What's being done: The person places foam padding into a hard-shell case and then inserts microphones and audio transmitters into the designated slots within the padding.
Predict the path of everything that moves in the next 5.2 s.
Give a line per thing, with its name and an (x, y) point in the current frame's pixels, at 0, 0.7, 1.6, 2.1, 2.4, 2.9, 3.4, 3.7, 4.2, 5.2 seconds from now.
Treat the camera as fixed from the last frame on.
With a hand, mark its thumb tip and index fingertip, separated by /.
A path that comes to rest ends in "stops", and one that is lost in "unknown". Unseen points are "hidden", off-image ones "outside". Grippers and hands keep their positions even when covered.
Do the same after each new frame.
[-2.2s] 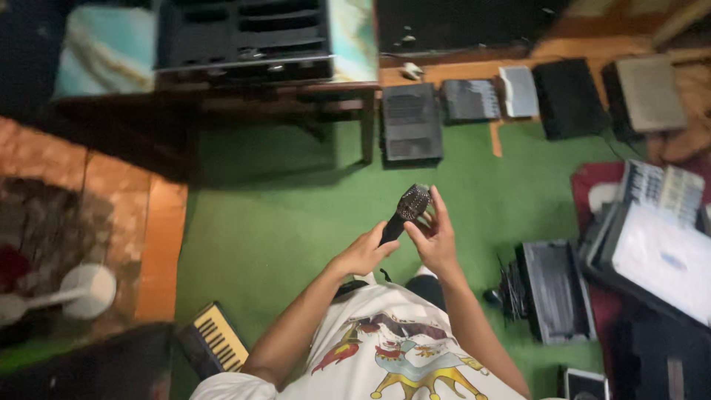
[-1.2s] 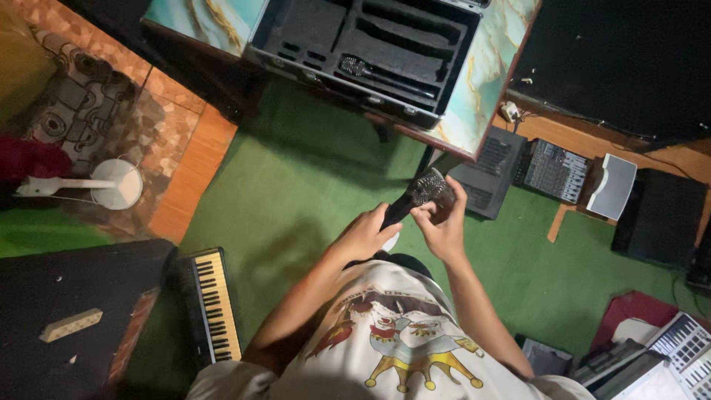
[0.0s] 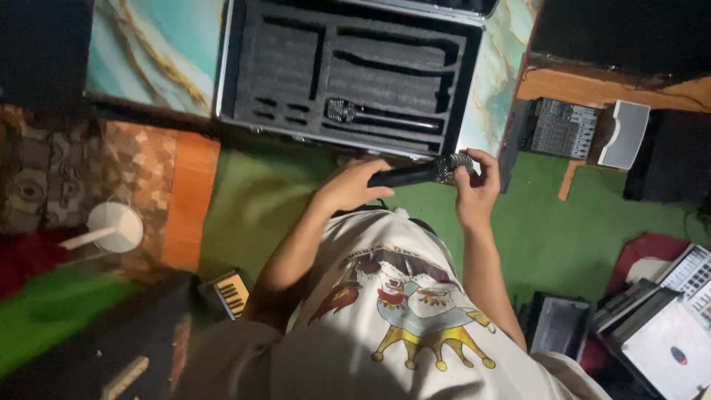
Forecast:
black handheld microphone: (420, 173) (402, 55) (402, 48) (397, 48) (397, 45) (397, 45) (397, 45) (397, 45) (397, 45) hidden
left hand: (390, 193)/(389, 171) (361, 68)/(370, 37) (366, 47)/(369, 28) (361, 45)/(366, 34) (371, 60)/(373, 39) (395, 156)/(401, 155) (435, 226)/(442, 223) (463, 311)/(469, 309) outside outside
right hand: (459, 169)/(471, 153) (448, 61)/(463, 56) (435, 69)/(465, 47) (423, 79)/(454, 44) (417, 88)/(445, 49) (404, 149)/(414, 134) (443, 231)/(449, 222) (463, 313)/(469, 309) outside outside

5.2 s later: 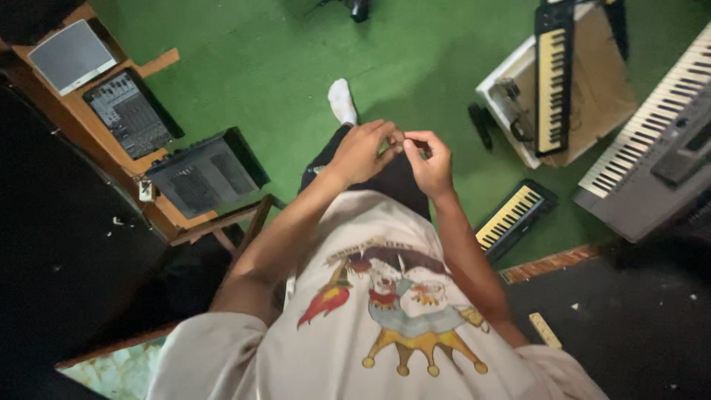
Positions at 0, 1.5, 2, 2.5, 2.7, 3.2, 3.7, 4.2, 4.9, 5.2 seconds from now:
bunch of black antennas: hidden hidden (362, 24) (365, 36) (371, 38) (377, 36) (407, 8) (463, 11) (388, 94) (343, 234)
left hand: (398, 152)/(399, 140) (360, 21)/(357, 17) (350, 21)/(337, 11) unknown

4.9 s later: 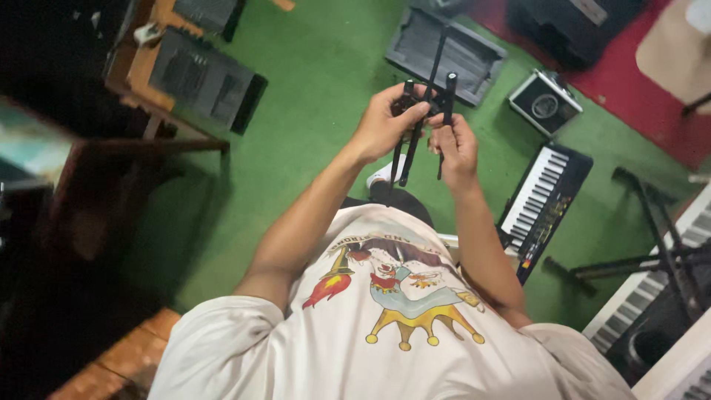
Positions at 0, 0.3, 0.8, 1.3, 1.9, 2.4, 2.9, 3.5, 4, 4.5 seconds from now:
bunch of black antennas: (420, 122) (313, 161) (191, 236) (166, 258) (164, 231) (170, 213) (146, 180) (137, 219) (106, 240) (75, 278)
left hand: (425, 106)/(430, 96) (309, 133)/(312, 117) (159, 218)/(161, 200) (143, 252)/(138, 240) (143, 230)/(139, 224) (152, 211)/(150, 207) (138, 223)/(109, 212) (194, 239)/(130, 230) (108, 263)/(72, 276) (73, 278)/(56, 280)
right hand: (441, 125)/(433, 120) (345, 155)/(338, 144) (232, 217)/(202, 226) (180, 251)/(154, 236) (185, 231)/(172, 223) (183, 220)/(172, 209) (175, 181)/(175, 183) (163, 214)/(168, 223) (115, 240)/(124, 247) (81, 281)/(91, 284)

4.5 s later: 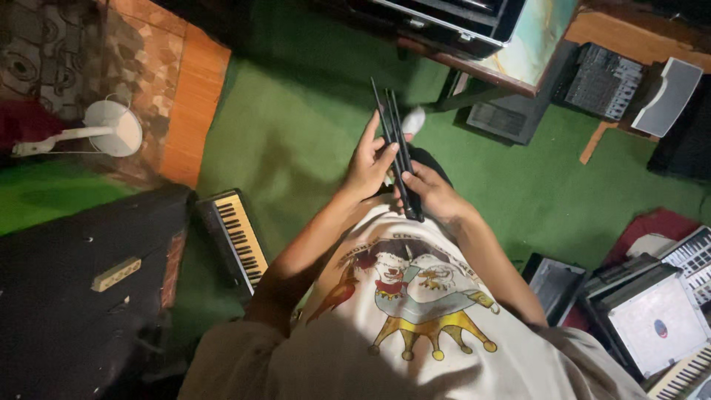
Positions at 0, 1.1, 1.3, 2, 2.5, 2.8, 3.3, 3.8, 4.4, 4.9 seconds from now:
bunch of black antennas: (397, 151) outside outside outside outside outside outside outside outside outside
left hand: (395, 147)/(377, 110) outside outside outside outside outside outside outside (374, 1)/(380, 2) outside/(385, 2)
right hand: (404, 173)/(395, 175) (460, 24)/(462, 34) (491, 14)/(498, 24) (445, 14)/(448, 7) (457, 3)/outside outside outside outside (477, 17)/(475, 10) outside

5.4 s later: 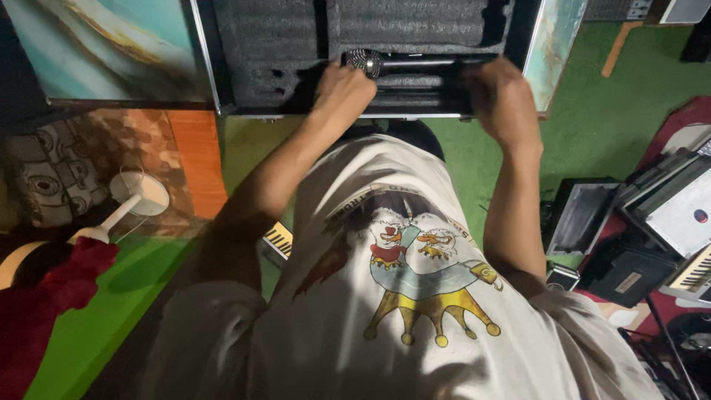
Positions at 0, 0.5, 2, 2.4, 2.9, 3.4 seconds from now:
bunch of black antennas: (413, 91) (403, 96) (473, 203) hidden hidden hidden
left hand: (363, 91)/(362, 94) (374, 94)/(367, 98) (476, 311)/(492, 304) (499, 331)/(512, 327) (585, 352)/(591, 349) (602, 358)/(603, 356)
right hand: (472, 86)/(469, 76) (440, 95)/(442, 90) (481, 316)/(499, 316) (503, 337)/(517, 340) (576, 348)/(586, 352) (594, 358)/(599, 359)

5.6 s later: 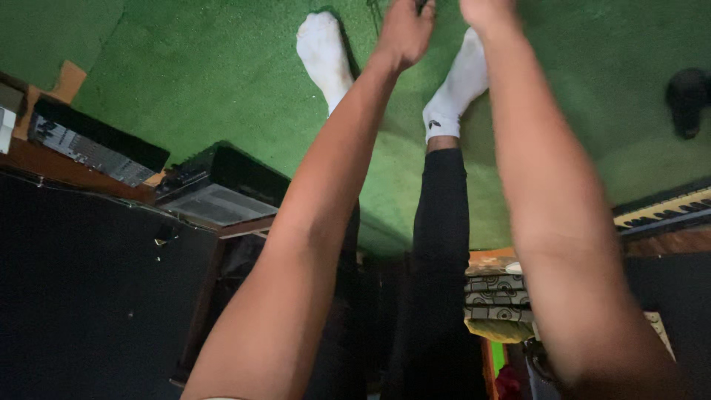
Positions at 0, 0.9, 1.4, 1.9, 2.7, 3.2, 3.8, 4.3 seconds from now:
left hand: (432, 8)/outside (382, 4)/(380, 0) unknown

